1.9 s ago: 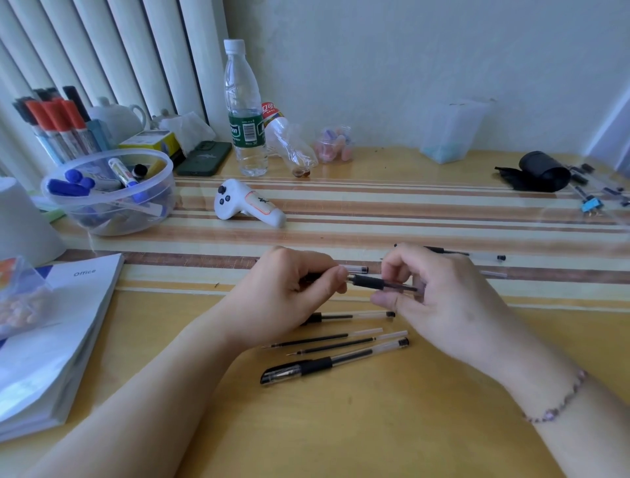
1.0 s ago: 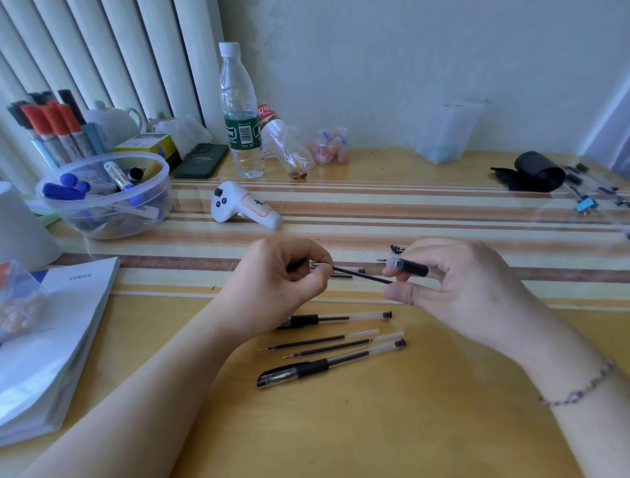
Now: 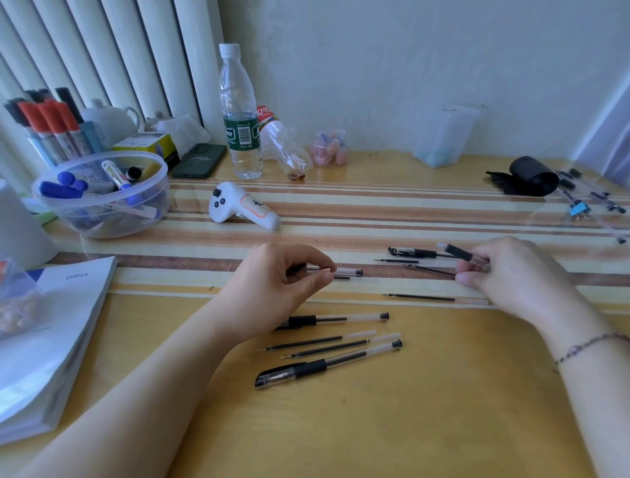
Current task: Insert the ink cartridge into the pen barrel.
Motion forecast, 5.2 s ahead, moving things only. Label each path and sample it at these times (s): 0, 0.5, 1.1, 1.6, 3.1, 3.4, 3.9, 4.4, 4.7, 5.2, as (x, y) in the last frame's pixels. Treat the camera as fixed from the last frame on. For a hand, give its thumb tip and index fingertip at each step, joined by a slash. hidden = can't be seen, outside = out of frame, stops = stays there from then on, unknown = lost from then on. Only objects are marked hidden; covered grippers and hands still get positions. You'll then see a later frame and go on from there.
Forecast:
clear gel pen with black grip: (468, 257) (427, 263) (428, 257) (434, 236) (381, 289) (364, 295) (390, 268) (374, 278) (373, 282) (443, 261)
thin black ink cartridge: (449, 273) (391, 266) (367, 270) (369, 238) hidden hidden hidden hidden hidden hidden
left hand: (330, 270)/(332, 270) (338, 266)/(345, 259) (328, 270)/(330, 274) (313, 249)/(319, 256) (347, 287)/(343, 283) (345, 288)/(341, 287) (314, 277)/(327, 270) (348, 287)/(351, 289) (348, 288)/(349, 295) (295, 251)/(296, 236)
right hand: (456, 275)/(463, 280) (403, 271)/(402, 265) (391, 270)/(389, 255) (423, 235)/(405, 241) (362, 301)/(372, 292) (370, 287)/(371, 310) (389, 275)/(380, 261) (379, 284)/(365, 268) (378, 287)/(363, 272) (446, 267)/(448, 262)

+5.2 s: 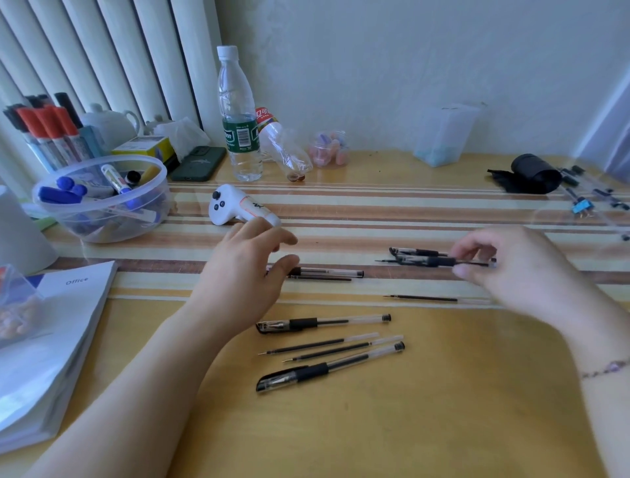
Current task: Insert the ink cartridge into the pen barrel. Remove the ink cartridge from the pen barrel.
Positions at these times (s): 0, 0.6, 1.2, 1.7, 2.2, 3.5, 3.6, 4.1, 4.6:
clear gel pen with black grip: (445, 261) (441, 292) (494, 292) stops
clear gel pen with black grip: (313, 271) (310, 271) (312, 264) (349, 282) (363, 275) (387, 271) (404, 260) (433, 258) (416, 249)
thin black ink cartridge: hidden hidden hidden hidden hidden (335, 266) (347, 256) (362, 259) (358, 259)
left hand: (295, 253)/(296, 237) (296, 273)/(295, 253) (288, 261)/(293, 258) (347, 289)/(327, 287) (328, 273)/(325, 278) (318, 256)/(313, 276) (300, 246)/(299, 265) (318, 246)/(316, 263) (303, 274)/(302, 274)
right hand: (448, 267)/(451, 262) (423, 301)/(428, 290) (423, 250)/(424, 241) (375, 281)/(358, 275) (390, 266)/(380, 282) (378, 286)/(382, 272) (408, 270)/(410, 267) (396, 264)/(389, 260) (388, 254)/(385, 257)

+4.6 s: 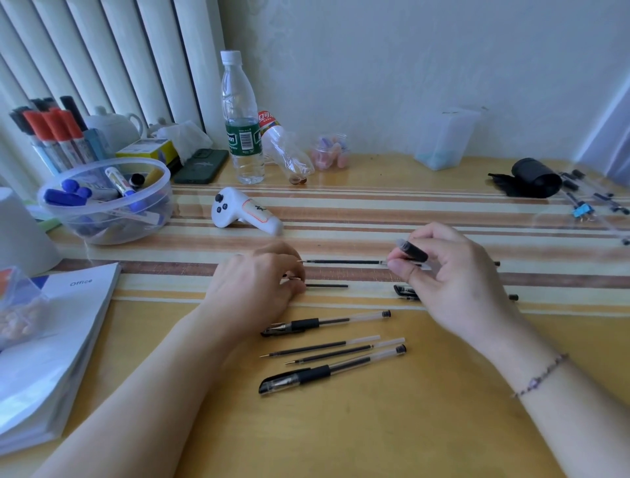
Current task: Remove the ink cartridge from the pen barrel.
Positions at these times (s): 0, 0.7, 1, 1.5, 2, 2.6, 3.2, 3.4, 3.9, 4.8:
clear gel pen with black grip: (417, 252) (393, 242) (406, 241) (405, 255) (379, 274) (398, 257) (383, 275) (377, 276) (384, 287) (395, 262)
thin black ink cartridge: (360, 262) (317, 233) (321, 238) (332, 251) (341, 274) hidden hidden hidden hidden hidden
left hand: (305, 277)/(304, 277) (268, 238)/(275, 240) (279, 240)/(286, 245) (287, 248)/(292, 252) (325, 269)/(325, 269) (328, 259)/(325, 242) (344, 276)/(341, 262) (345, 279)/(341, 267) (344, 280)/(341, 268) (286, 260)/(316, 235)
right hand: (390, 258)/(387, 261) (368, 248)/(372, 251) (404, 243)/(392, 239) (384, 249)/(366, 245) (366, 286)/(356, 263) (378, 259)/(373, 241) (362, 282)/(364, 270) (361, 276)/(356, 268) (357, 285)/(362, 284) (385, 265)/(387, 256)

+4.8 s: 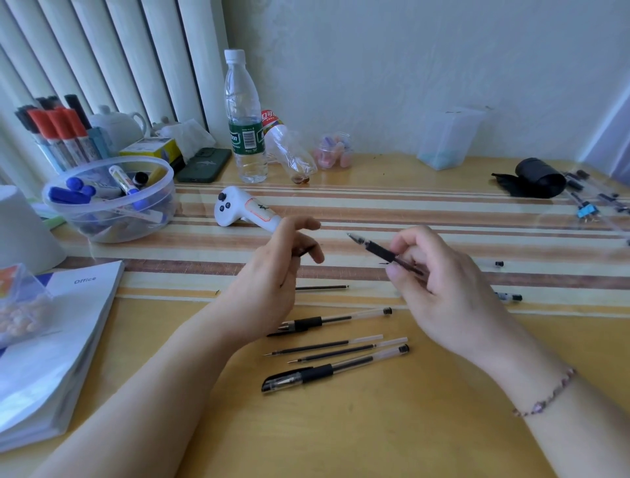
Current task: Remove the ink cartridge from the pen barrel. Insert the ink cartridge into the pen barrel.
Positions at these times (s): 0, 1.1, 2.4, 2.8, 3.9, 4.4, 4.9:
clear gel pen with black grip: (399, 261) (397, 259) (304, 263) (303, 262) (341, 253) stops
clear gel pen with black grip: (489, 263) (489, 263) (448, 259) (448, 257) (360, 291) (389, 279) (385, 281)
left hand: (289, 259)/(319, 234) (329, 267)/(331, 261) (280, 263)/(288, 252) (292, 259)/(295, 251) (355, 296)/(345, 294) (343, 266)/(321, 293) (332, 260)/(331, 284)
right hand: (388, 265)/(390, 255) (394, 263)/(384, 252) (465, 253)/(459, 257) (467, 253)/(463, 261) (362, 283)/(362, 303) (369, 287)/(375, 279) (368, 293)/(367, 270)

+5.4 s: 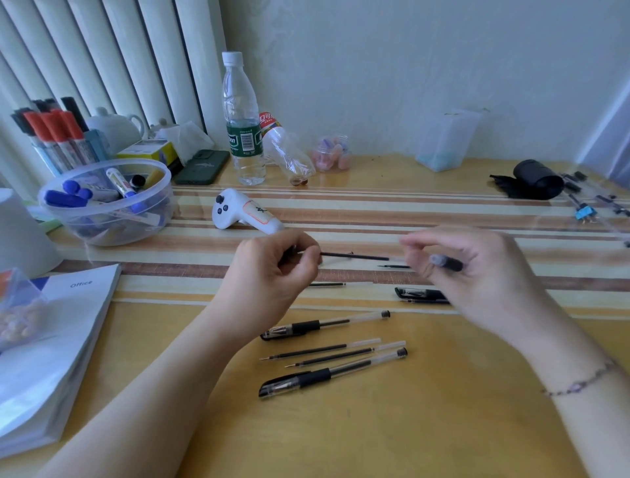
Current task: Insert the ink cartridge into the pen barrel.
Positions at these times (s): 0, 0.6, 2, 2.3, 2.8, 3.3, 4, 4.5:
clear gel pen with black grip: (451, 264) (483, 245) (446, 259) (442, 262) (443, 230) (440, 238) (436, 260) (435, 269)
thin black ink cartridge: (364, 257) (444, 258) (433, 257) stops
thin half-full ink cartridge: (399, 266) (399, 266) (380, 261) (374, 266) (359, 253) (356, 252) (345, 271) (350, 284)
left hand: (311, 249)/(316, 269) (320, 261)/(323, 267) (331, 263)/(336, 261) (338, 271)/(340, 269) (321, 263)/(324, 269) (319, 260)/(322, 266) (311, 275)/(315, 277) (322, 290)/(321, 285)
right hand: (405, 256)/(395, 245) (459, 250)/(466, 262) (412, 262)/(411, 258) (414, 267)/(407, 263) (444, 217)/(426, 244) (427, 241)/(409, 240) (411, 261)/(394, 261) (411, 264)/(397, 272)

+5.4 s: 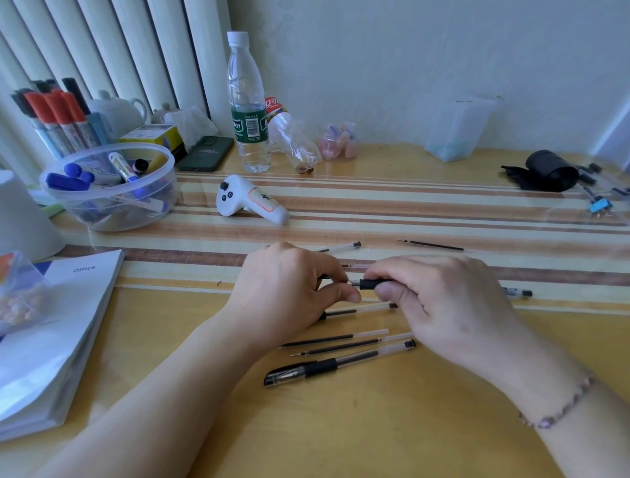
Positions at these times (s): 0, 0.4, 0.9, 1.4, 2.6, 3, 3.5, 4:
clear gel pen with black grip: (382, 285) (390, 289) (383, 291) (388, 277) (387, 270) (390, 272) (451, 253) (449, 257)
left hand: (368, 288)/(345, 284) (363, 285)/(345, 280) (365, 292)/(345, 286) (344, 267)/(353, 256) (347, 265)/(368, 247) (351, 269)/(375, 249) (344, 318)/(345, 294) (345, 338)/(350, 302)
right hand: (381, 289)/(366, 277) (366, 303)/(373, 275) (374, 291)/(378, 294) (384, 277)/(387, 283) (390, 273)/(379, 265) (390, 271)/(377, 269) (450, 257)/(448, 254) (448, 254)/(444, 254)

